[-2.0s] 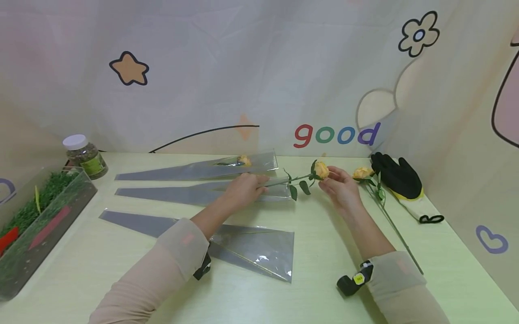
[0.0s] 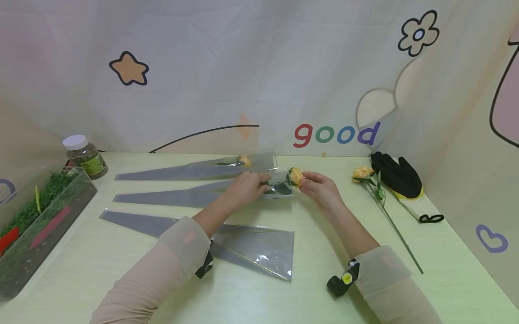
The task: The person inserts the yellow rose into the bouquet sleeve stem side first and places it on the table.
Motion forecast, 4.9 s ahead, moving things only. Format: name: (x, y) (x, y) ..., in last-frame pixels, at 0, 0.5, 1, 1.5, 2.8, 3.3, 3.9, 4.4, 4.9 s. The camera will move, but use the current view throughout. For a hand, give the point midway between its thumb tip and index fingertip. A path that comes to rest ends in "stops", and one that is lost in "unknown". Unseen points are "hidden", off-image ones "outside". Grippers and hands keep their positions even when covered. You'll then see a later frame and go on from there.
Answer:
yellow rose: (282, 183) (278, 183) (276, 183) (271, 184) (258, 185) (257, 186) (253, 185) (246, 185) (237, 187)
clear gray bouquet sleeve: (208, 193) (208, 193) (208, 193) (209, 193) (207, 192) (210, 190) (206, 190) (200, 190) (193, 187)
left hand: (273, 183) (273, 181) (274, 180) (276, 180) (265, 183) (264, 185) (260, 184) (254, 182) (238, 186)
right hand: (301, 176) (298, 177) (293, 178) (285, 183) (282, 184) (283, 184) (280, 181) (291, 182) (293, 207)

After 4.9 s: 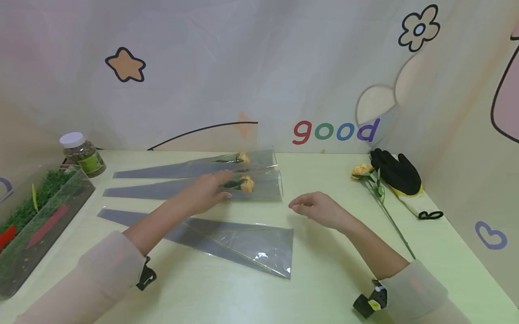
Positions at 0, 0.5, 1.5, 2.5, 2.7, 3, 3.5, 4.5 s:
clear gray bouquet sleeve: (213, 238) (211, 238) (210, 234) (208, 231) (208, 229) (208, 228) (208, 228) (200, 227)
left hand: (237, 184) (198, 224) (199, 233) (200, 231) unknown
right hand: (292, 205) (287, 237) (290, 229) (291, 222) (293, 222) (294, 221) stops

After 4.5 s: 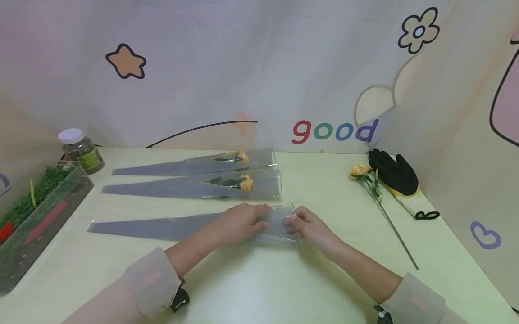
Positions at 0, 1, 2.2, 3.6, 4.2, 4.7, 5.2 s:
yellow rose: (378, 198) (378, 198) (363, 179) (360, 163) (357, 172) (350, 174) (343, 175)
right hand: (292, 216) (364, 179) (363, 189) (363, 145) (365, 153) (358, 158) (353, 158)

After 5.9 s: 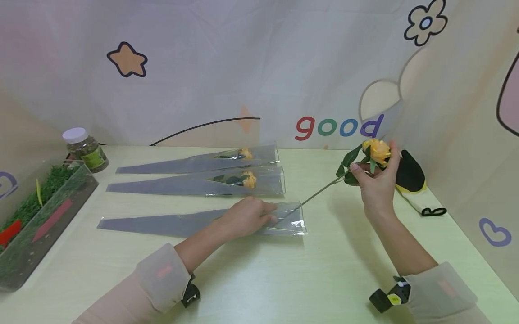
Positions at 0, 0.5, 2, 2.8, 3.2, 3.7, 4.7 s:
yellow rose: (342, 177) (340, 187) (314, 200) (302, 202) (294, 204) (290, 205) (288, 205)
clear gray bouquet sleeve: (205, 221) (206, 219) (205, 220) (205, 220) (206, 219) (199, 227) (197, 228)
right hand: (366, 153) (363, 163) (347, 182) (329, 197) (320, 199) (313, 200) (309, 200)

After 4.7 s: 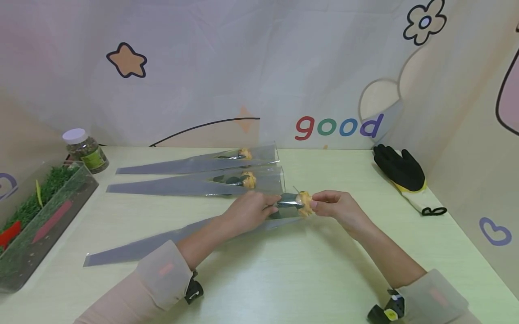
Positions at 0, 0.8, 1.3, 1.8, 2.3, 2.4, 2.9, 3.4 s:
yellow rose: (288, 204) (289, 203) (286, 205) (283, 205) (282, 208) (281, 208) (279, 209) (277, 210)
clear gray bouquet sleeve: (197, 229) (199, 223) (204, 222) (206, 221) (208, 219) stops
left hand: (281, 201) (280, 199) (286, 199) (287, 197) stops
right hand: (309, 199) (314, 196) (305, 197) (303, 192) (292, 203) (291, 204) (286, 206) (284, 207)

